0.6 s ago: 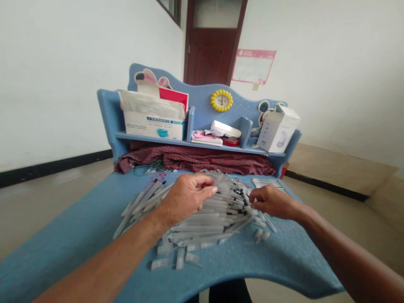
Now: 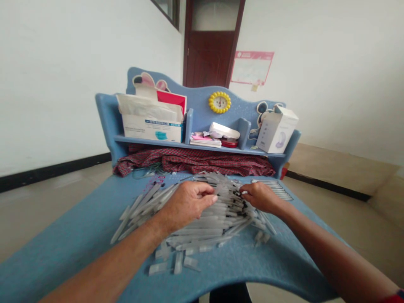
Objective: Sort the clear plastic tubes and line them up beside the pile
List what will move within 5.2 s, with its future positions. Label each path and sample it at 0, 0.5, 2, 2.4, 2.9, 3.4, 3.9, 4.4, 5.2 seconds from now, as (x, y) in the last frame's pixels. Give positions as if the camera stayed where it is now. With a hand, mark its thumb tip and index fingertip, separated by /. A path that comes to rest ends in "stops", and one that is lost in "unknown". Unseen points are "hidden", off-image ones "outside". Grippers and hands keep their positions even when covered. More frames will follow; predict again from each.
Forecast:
clear plastic pen tube: (217, 191) (217, 190) (219, 196) (219, 201) (218, 205) stops
left hand: (218, 198)/(217, 200) (217, 199)/(217, 202) (219, 204)/(218, 211) (217, 207)/(215, 214) (215, 213)/(213, 222) stops
right hand: (246, 195)/(241, 197) (237, 178)/(236, 180) (231, 192)/(230, 189) (228, 198)/(227, 196) (228, 205)/(227, 201) (226, 205)/(225, 203) (222, 202)/(231, 210) (224, 195)/(233, 210) (224, 203)/(229, 210)

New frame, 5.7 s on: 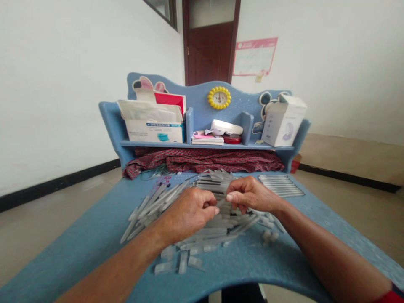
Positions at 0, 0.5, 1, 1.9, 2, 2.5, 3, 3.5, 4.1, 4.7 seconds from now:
clear plastic pen tube: (220, 203) (221, 203) (217, 195) (212, 192) (207, 201) (195, 181) (199, 182) (204, 184) (204, 184) (205, 187)
left hand: (217, 211)/(215, 217) (215, 209)/(213, 212) (215, 203)/(212, 208) (220, 198)/(214, 205) (218, 194)/(214, 202) (200, 172)/(203, 179) (203, 174)/(202, 179) (209, 179)/(204, 181) (211, 183)/(209, 186) (213, 184)/(211, 188)
right hand: (225, 201)/(234, 207) (222, 199)/(239, 211) (238, 199)/(247, 204) (263, 210)/(260, 213) (261, 209)/(260, 213) (220, 218)/(228, 211) (217, 209)/(225, 206) (220, 205)/(225, 204) (220, 205)/(224, 206) (223, 206)/(228, 210)

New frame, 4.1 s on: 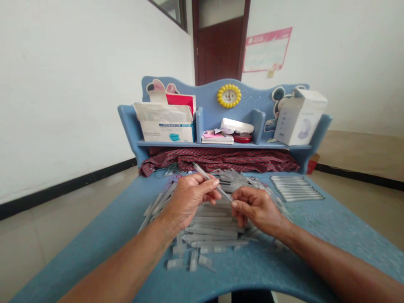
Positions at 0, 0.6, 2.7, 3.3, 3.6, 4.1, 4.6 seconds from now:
clear plastic pen tube: (213, 183) (215, 186) (299, 199) (303, 204) stops
left hand: (221, 182)/(219, 185) (223, 183)/(221, 187) (242, 210)/(235, 225) (234, 205)/(227, 215) (232, 206)/(227, 213) (234, 213)/(232, 215) (232, 214)/(230, 216)
right hand: (230, 205)/(234, 206) (233, 206)/(238, 210) (308, 198)/(300, 200) (269, 216)/(274, 220) (254, 233)/(257, 236) (251, 225)/(256, 231) (256, 213)/(257, 213)

